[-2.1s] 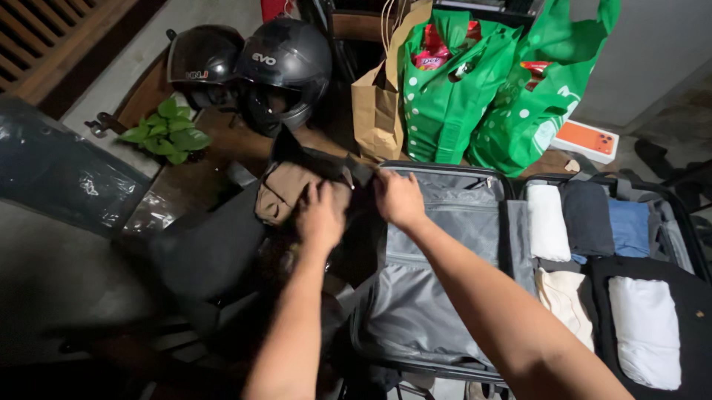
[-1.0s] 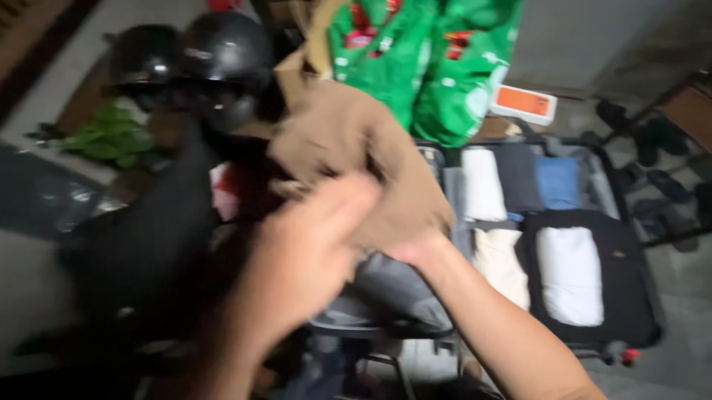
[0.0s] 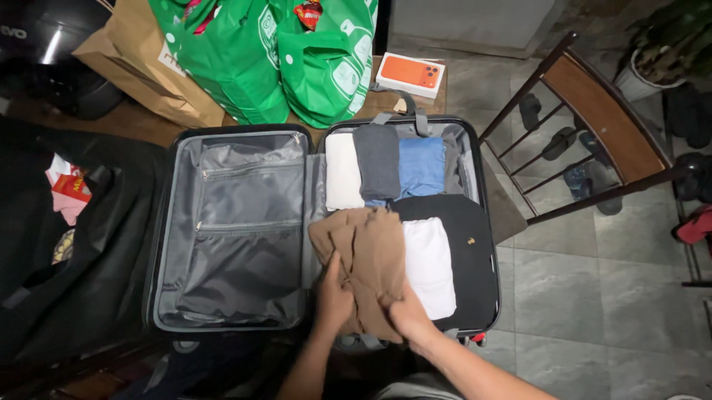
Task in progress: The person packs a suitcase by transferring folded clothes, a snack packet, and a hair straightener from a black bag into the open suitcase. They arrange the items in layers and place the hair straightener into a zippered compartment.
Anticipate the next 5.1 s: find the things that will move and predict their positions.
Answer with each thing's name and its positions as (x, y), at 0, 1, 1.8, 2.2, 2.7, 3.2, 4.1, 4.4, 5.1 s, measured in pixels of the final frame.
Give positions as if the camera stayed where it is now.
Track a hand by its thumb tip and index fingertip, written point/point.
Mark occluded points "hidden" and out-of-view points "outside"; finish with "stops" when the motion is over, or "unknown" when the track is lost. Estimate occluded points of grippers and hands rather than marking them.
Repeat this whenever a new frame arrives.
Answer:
black tote bag: (67, 250) (67, 250) (67, 250) (67, 250) (67, 250) (67, 250) (19, 280) (12, 258) outside
folded brown garment: (362, 267) (368, 275) (372, 279) (365, 272) (366, 261) stops
rolled white garment: (429, 267) (445, 263) (416, 172) (416, 161) stops
red-orange dried mango packet: (72, 186) (72, 186) (72, 186) (72, 186) (72, 186) (72, 186) (81, 203) (108, 189) outside
left hand: (344, 285)/(337, 251) (409, 273)/(397, 230) (413, 272)/(404, 228) (387, 276)/(361, 238) (407, 292)/(402, 251) (371, 292)/(349, 249) (43, 232)/(46, 226) (108, 202)/(113, 198) outside
right hand: (380, 293)/(382, 268) (433, 272)/(461, 224) (400, 183)/(424, 142) (449, 216)/(458, 190) (406, 267)/(411, 235) (400, 250)/(406, 219) (60, 208)/outside (36, 202)/outside outside/(4, 196)

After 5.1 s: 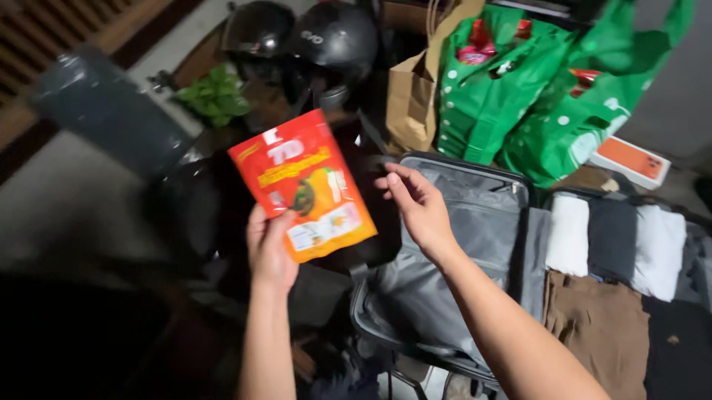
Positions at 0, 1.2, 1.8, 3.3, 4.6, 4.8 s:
black tote bag: (239, 228) (239, 228) (239, 228) (239, 228) (262, 210) (264, 212)
red-orange dried mango packet: (303, 186) (508, 246) (502, 246) (665, 119) (596, 181) (596, 181)
left hand: (287, 212)/(283, 194) (521, 276)/(515, 264) (522, 277)/(514, 263) (414, 347)/(393, 323) (382, 277)/(374, 247) (336, 256)/(334, 243)
right hand: (391, 180)/(385, 168) (578, 274)/(551, 265) (580, 273)/(551, 263) (704, 149)/(708, 139) (342, 230)/(327, 211) (356, 194)/(354, 168)

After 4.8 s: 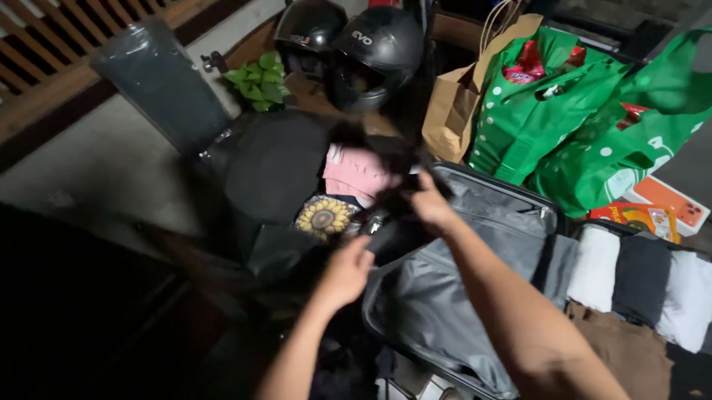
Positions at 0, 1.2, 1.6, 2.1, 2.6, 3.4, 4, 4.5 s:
black tote bag: (300, 194) (307, 183) (307, 183) (307, 183) (307, 183) (307, 183) (311, 195) (342, 207)
pink garment with white stripes: (356, 174) (410, 158) (565, 288) outside outside outside outside outside
left hand: (372, 251)/(370, 238) (390, 148)/(385, 126) (563, 282)/(551, 231) outside outside outside (399, 291)/(393, 285) (350, 225)/(340, 212)
right hand: (402, 193)/(404, 167) (433, 189)/(427, 157) (697, 328)/(665, 292) outside outside outside (381, 251)/(378, 229) (404, 248)/(407, 220)

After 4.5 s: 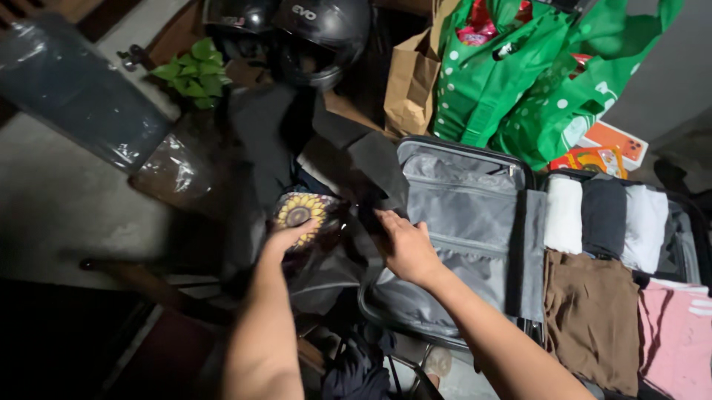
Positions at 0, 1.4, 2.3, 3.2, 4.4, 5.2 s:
black tote bag: (306, 200) (254, 169) stops
sunflower print shirt: (303, 216) (658, 297) outside outside outside outside
left hand: (319, 221)/(306, 208) outside outside outside (711, 260)/outside outside
right hand: (379, 241)/(377, 211) (626, 285)/(591, 265) outside outside outside (709, 255)/outside

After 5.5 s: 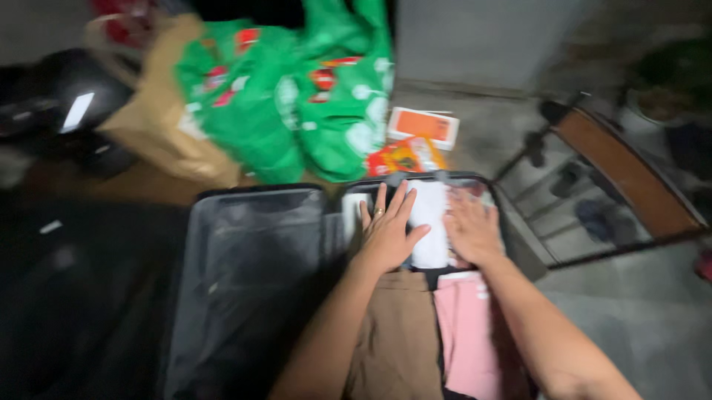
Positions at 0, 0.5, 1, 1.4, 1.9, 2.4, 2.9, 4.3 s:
black tote bag: (83, 294) (42, 336) (127, 321) (112, 322) (57, 319) (57, 319) (57, 319) (67, 321)
flat white plastic-wrapped package: hidden hidden (151, 322) (156, 314) (78, 309) (396, 178) (429, 143) (425, 138)
folded cream garment: hidden hidden (100, 280) (100, 280) (100, 280) (100, 280) (100, 280) (121, 255)
left hand: (426, 229)/(411, 192) (141, 374)/(149, 371) (92, 325)/(106, 317) (141, 328)/(142, 325) (0, 361)/(8, 345) (244, 302)/(238, 277) (175, 330)/(156, 312) (151, 265)/(148, 266)
right hand: (447, 220)/(454, 197) (111, 365)/(88, 337) (143, 295)/(137, 269) (158, 298)/(162, 272) (57, 316)/(75, 295) (407, 191)/(409, 178) (451, 126)/(458, 109) (98, 270)/(80, 266)

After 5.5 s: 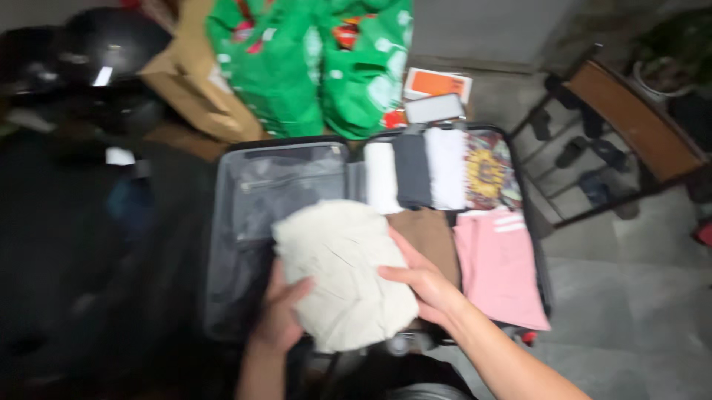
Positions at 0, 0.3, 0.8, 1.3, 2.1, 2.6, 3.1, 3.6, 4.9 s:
black tote bag: (95, 239) (95, 239) (95, 239) (95, 239) (112, 251) (128, 257) (112, 243) stops
folded cream garment: (345, 276) (431, 278) (427, 263) (402, 260) stops
folded navy garment: (130, 211) (130, 211) (130, 211) (130, 211) (130, 211) (136, 207) (30, 225) (159, 280) (476, 259)
left hand: (309, 285)/(305, 246) (407, 270)/(397, 249) (416, 251)/(408, 223) (422, 258)/(417, 230) (111, 273)/(120, 269) (151, 211)/(131, 216) (2, 230)/(29, 210) (111, 262)/(139, 236) (490, 261)/(503, 233)
right hand: (381, 271)/(376, 227) (467, 281)/(475, 241) (452, 253)/(459, 229) (423, 256)/(425, 228) (165, 252)/(159, 226) (140, 190)/(147, 185) (123, 182)/(134, 189) (235, 259)/(211, 238) (500, 262)/(521, 238)

